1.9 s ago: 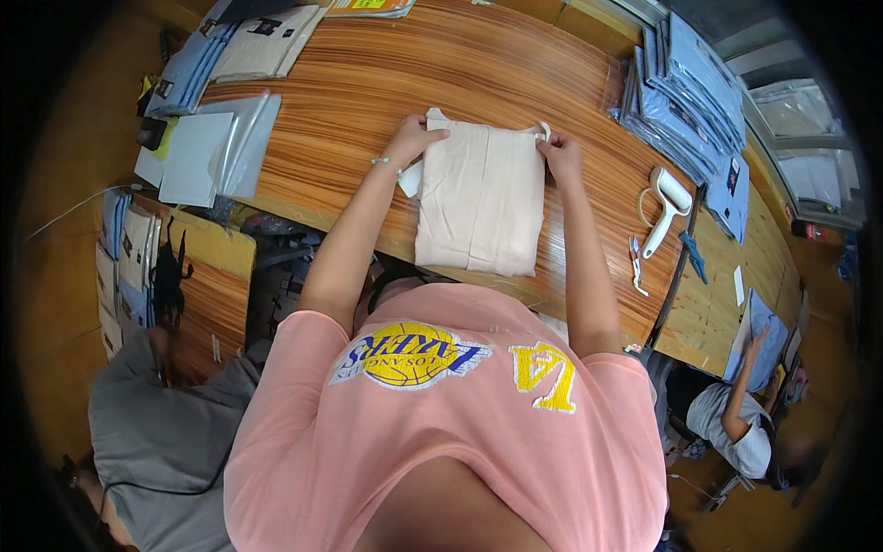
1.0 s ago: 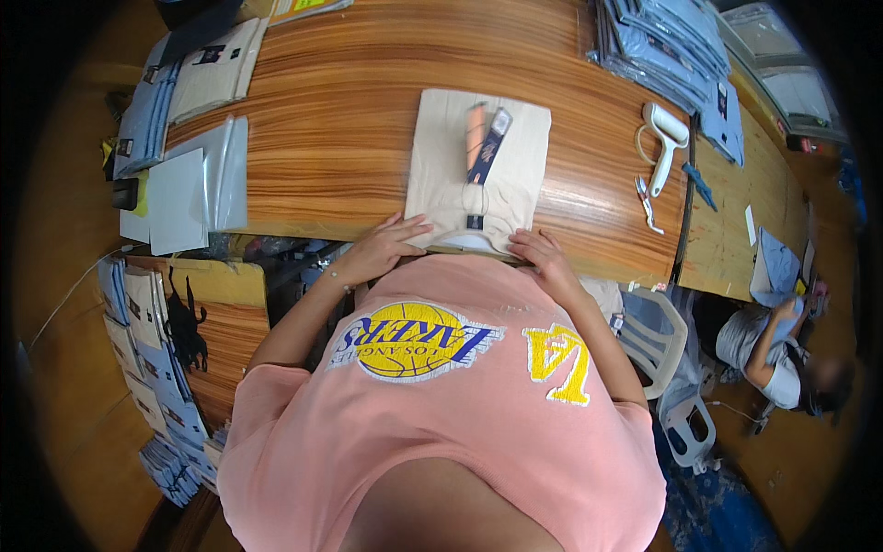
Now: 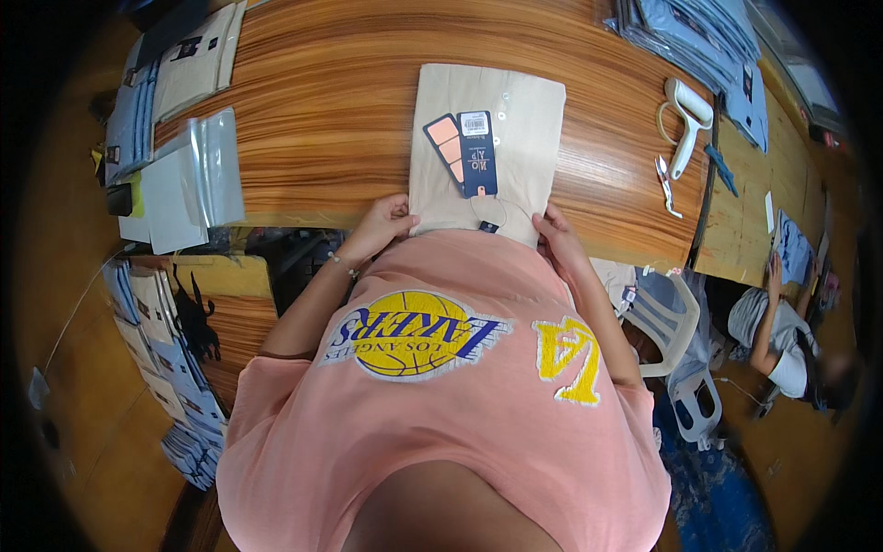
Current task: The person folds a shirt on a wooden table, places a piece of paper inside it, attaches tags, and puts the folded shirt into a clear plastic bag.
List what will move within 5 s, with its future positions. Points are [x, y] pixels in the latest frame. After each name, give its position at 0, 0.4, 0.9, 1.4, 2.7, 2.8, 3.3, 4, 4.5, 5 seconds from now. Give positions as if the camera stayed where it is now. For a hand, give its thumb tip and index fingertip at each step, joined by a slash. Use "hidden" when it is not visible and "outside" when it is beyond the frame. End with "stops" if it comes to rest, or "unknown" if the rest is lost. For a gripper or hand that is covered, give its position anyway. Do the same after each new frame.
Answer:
navy and pink hang tags: [468, 150] [468, 150] [468, 150] [468, 150] [532, 146] [529, 138] [516, 143] stops
clear plastic bag: hidden hidden hidden hidden hidden hidden [199, 177] [195, 181] [165, 208] [468, 109]
left hand: [419, 220]/[422, 208] [421, 209]/[415, 171] [524, 217]/[526, 205] [527, 216]/[535, 206] [466, 181]/[464, 161] [470, 218]/[482, 203] [324, 130]/[311, 110] [185, 176]/[197, 173] [145, 127]/[174, 99] [358, 23]/[452, 20]
right hand: [535, 213]/[528, 205] [553, 207]/[550, 207] [541, 147]/[539, 142] [554, 132]/[542, 128] [533, 162]/[545, 138] [536, 156]/[548, 131] [541, 143]/[560, 109] [234, 191]/[216, 164] [256, 161]/[248, 129] [522, 47]/[512, 53]

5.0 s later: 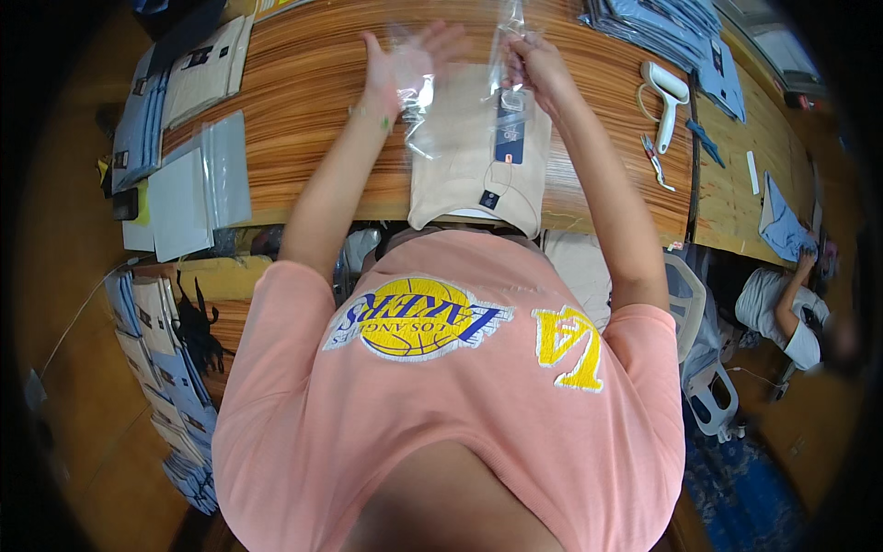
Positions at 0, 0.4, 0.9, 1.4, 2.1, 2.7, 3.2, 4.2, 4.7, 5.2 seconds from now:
clear plastic bag: [462, 90] [488, 22] [468, 13] [476, 17] stops
small thread snips: [655, 163] [655, 163] [655, 163] [655, 163] [655, 163] [588, 118] [511, 90] [641, 111] stops
left hand: [360, 26]/[441, 21] [431, 43]/[436, 43] [433, 64]/[428, 59] [430, 78]/[434, 74] [513, 81]/[507, 74] [497, 76]/[490, 78] [499, 79]/[492, 81] [415, 39]/[405, 54] [424, 59]/[419, 57] [432, 67]/[426, 74]
right hand: [504, 39]/[495, 45] [538, 62]/[532, 51] [523, 68]/[523, 60] [536, 75]/[531, 70] [606, 88]/[611, 83] [584, 125]/[593, 116] [506, 101]/[517, 88] [584, 80]/[592, 79] [547, 65]/[549, 68] [556, 94]/[560, 98]

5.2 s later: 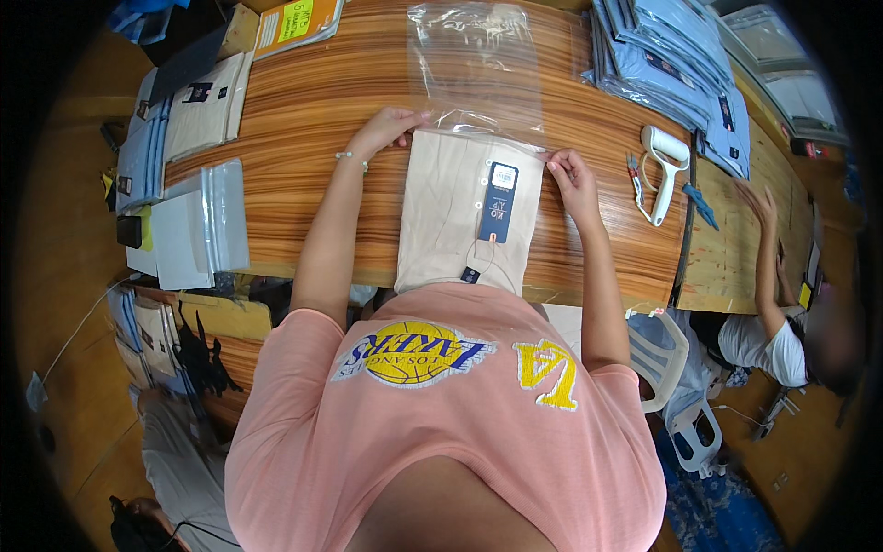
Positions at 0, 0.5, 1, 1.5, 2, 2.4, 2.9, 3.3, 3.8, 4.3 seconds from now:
clear plastic bag: [475, 73] [481, 82] [477, 82] [476, 85] [476, 80] [478, 82] [469, 89] [473, 118] [463, 162] [463, 182]
left hand: [427, 128]/[422, 132] [416, 119]/[414, 134] [419, 139]/[422, 130] [416, 145]/[418, 128] [412, 121]/[409, 120] [414, 122]/[411, 117] [417, 141]/[413, 122] [414, 175]/[413, 162] [405, 225]/[403, 207] [403, 248]/[404, 223]
right hand: [550, 163]/[554, 167] [543, 187]/[546, 187] [544, 187]/[540, 182] [540, 193]/[533, 185] [534, 180]/[528, 174] [534, 182]/[528, 175] [543, 186]/[537, 178] [543, 230]/[537, 224] [533, 273]/[525, 264] [536, 267]/[531, 259]

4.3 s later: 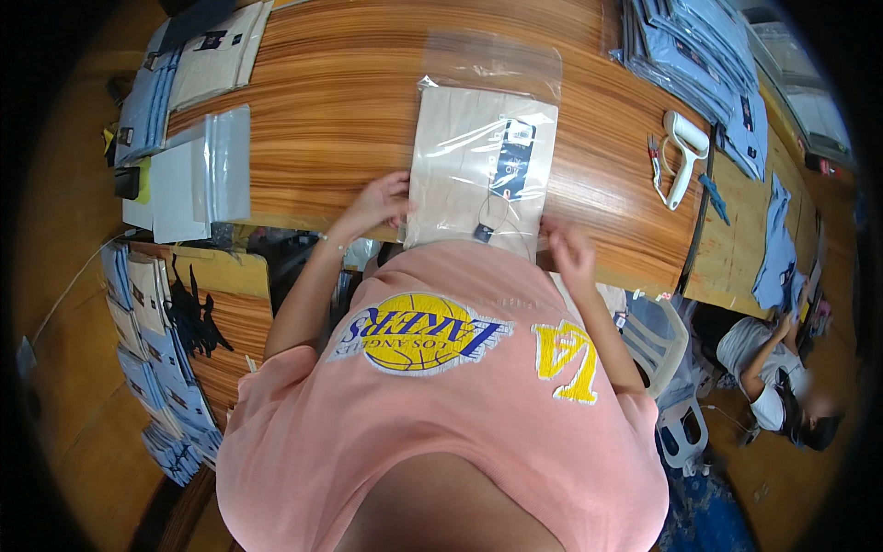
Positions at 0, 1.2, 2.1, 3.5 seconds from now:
folded cream shirt: [481, 170] [483, 176] [510, 83] [502, 71]
clear plastic bag: [486, 138] [483, 173] [510, 82] [493, 97]
left hand: [414, 203]/[416, 179] [414, 242]/[411, 242] [472, 136]/[455, 99] [481, 175]/[493, 149]
right hand: [550, 235]/[546, 225] [520, 261]/[520, 252] [519, 178]/[528, 123] [510, 135]/[490, 103]

